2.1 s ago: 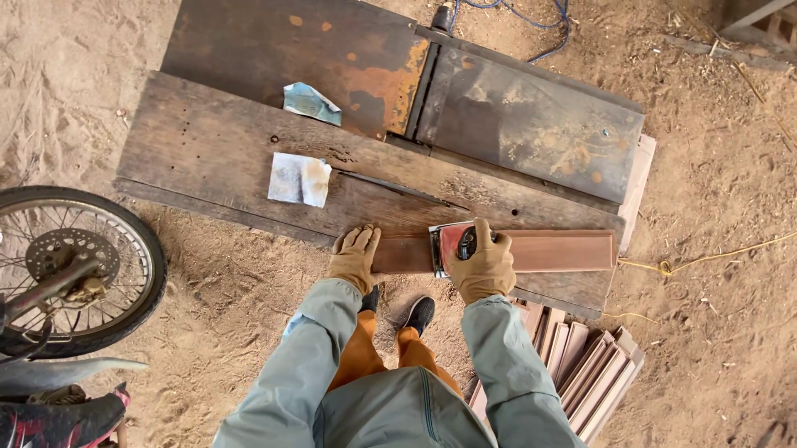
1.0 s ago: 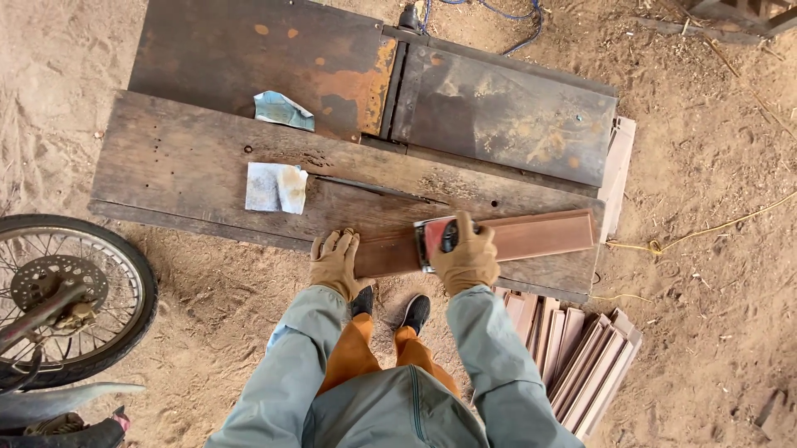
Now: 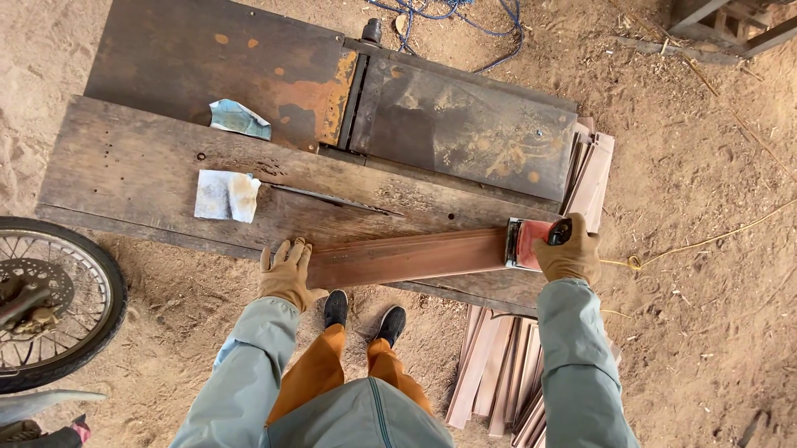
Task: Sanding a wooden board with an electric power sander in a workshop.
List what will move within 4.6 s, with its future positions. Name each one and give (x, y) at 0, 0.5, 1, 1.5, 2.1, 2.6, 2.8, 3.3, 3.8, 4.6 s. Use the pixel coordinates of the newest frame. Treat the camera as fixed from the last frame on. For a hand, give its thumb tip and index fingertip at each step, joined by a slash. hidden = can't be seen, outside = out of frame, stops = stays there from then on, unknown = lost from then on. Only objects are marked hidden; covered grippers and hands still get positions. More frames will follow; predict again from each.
red and black power sander: (536, 244) (517, 245) (449, 255) (383, 262) (336, 262) (356, 265) (399, 262) (513, 255) (524, 245) (447, 255)
right hand: (537, 240)/(563, 221) (517, 243)/(540, 220) (447, 255)/(467, 225) (378, 264)/(398, 231) (324, 264)/(344, 233) (342, 267)/(365, 239) (385, 253)/(414, 237) (515, 248)/(537, 231) (524, 246)/(552, 217) (443, 253)/(466, 225)

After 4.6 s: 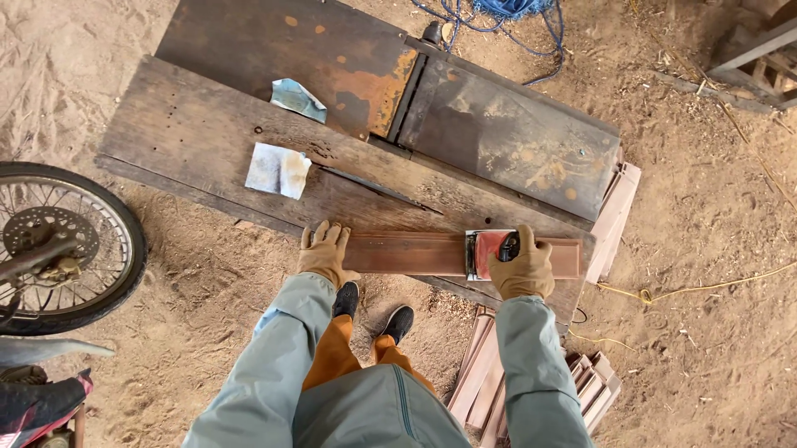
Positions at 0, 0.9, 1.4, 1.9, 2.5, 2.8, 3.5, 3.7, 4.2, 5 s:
red and black power sander: (494, 254) (439, 245) (534, 255) (580, 255) (550, 253) (506, 252) (399, 238) (383, 236) (345, 232) (338, 233)
reddish-brown wooden board: (457, 254) (453, 253) (463, 254) (467, 253) (467, 253) (460, 252) (447, 244) (449, 244) (445, 242) (444, 234)
left hand: (361, 276)/(344, 227) (360, 279)/(343, 229) (366, 280)/(347, 227) (367, 280)/(347, 228) (367, 279)/(347, 228) (364, 277)/(345, 225) (352, 270)/(333, 226) (332, 250)/(324, 243) (291, 241)/(334, 246) (286, 240)/(333, 245)
right hand: (491, 252)/(517, 228) (435, 243)/(456, 219) (531, 253)/(554, 233) (580, 255)/(611, 232) (548, 251)/(578, 228) (503, 250)/(528, 229) (396, 241)/(419, 210) (378, 238)/(398, 208) (341, 234)/(359, 205) (336, 237)/(352, 206)

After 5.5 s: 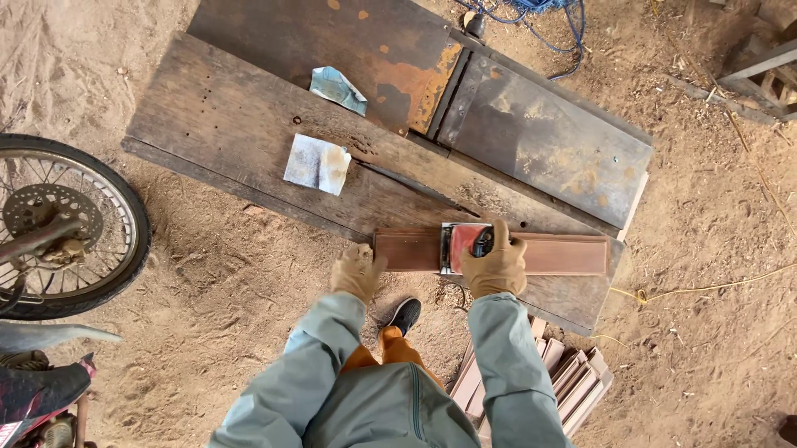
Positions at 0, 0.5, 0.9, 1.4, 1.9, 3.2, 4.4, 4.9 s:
red and black power sander: (468, 248) (546, 260) (598, 264) (606, 264) (560, 260) (515, 265) (591, 267) (553, 268)
reddish-brown wooden board: (489, 253) (504, 259) (515, 261) (520, 262) (511, 260) (502, 267) stops
left hand: (377, 254)/(364, 247) (446, 287)/(435, 233) (448, 287)/(437, 232) (455, 287)/(445, 231) (452, 283)/(441, 226) (422, 286)/(408, 249) (429, 282)/(415, 244) (427, 282)/(415, 243)
right hand: (466, 244)/(490, 221) (544, 258)/(575, 237) (599, 261)/(627, 243) (609, 261)/(636, 243) (558, 258)/(586, 236) (507, 258)/(533, 242) (591, 263)/(618, 246) (550, 266)/(580, 245)

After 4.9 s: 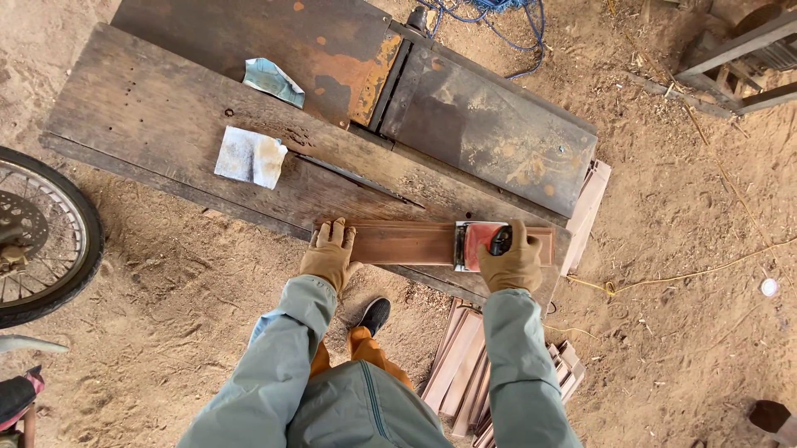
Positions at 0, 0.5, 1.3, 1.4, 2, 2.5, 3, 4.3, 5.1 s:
red and black power sander: (484, 246) (438, 246) (530, 251) (536, 249) (503, 241) (440, 237) (423, 240) (529, 248) (450, 245)
right hand: (481, 245)/(509, 222) (436, 241)/(460, 221) (532, 250)/(563, 228) (537, 247)/(565, 228) (501, 239)/(529, 218) (440, 233)/(462, 206) (420, 237)/(443, 209) (532, 243)/(556, 226) (448, 242)/(471, 216)

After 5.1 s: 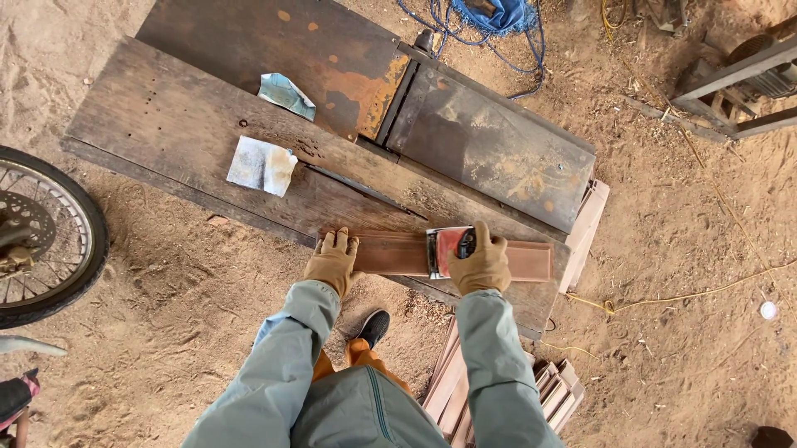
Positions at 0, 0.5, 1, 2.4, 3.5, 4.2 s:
red and black power sander: (453, 251) (415, 249) (486, 251) (488, 251) (381, 243) (484, 251)
left hand: (362, 275)/(355, 235) (363, 276)/(353, 234) (365, 273)/(353, 233) (365, 270)/(352, 230) (337, 277)/(336, 232) (343, 278)/(340, 233)
right hand: (451, 249)/(475, 223) (410, 245)/(431, 221) (486, 248)/(509, 228) (486, 250)/(511, 226) (373, 233)/(402, 218) (484, 248)/(507, 229)

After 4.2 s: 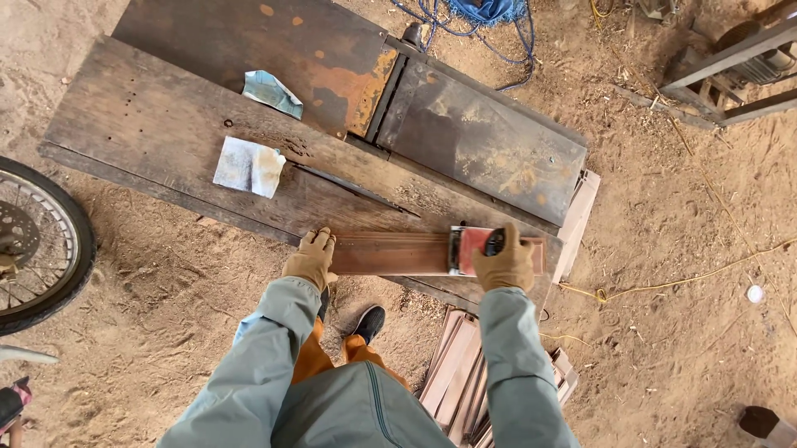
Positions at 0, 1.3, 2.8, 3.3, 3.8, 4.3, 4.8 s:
red and black power sander: (477, 250) (507, 257) (524, 256) (523, 252) (457, 247) (394, 246) (378, 248)
right hand: (477, 247)/(500, 228) (505, 256)/(532, 234) (525, 257)/(553, 236) (525, 250)/(554, 229) (458, 243)/(482, 222) (396, 244)/(413, 219) (367, 246)/(390, 229)

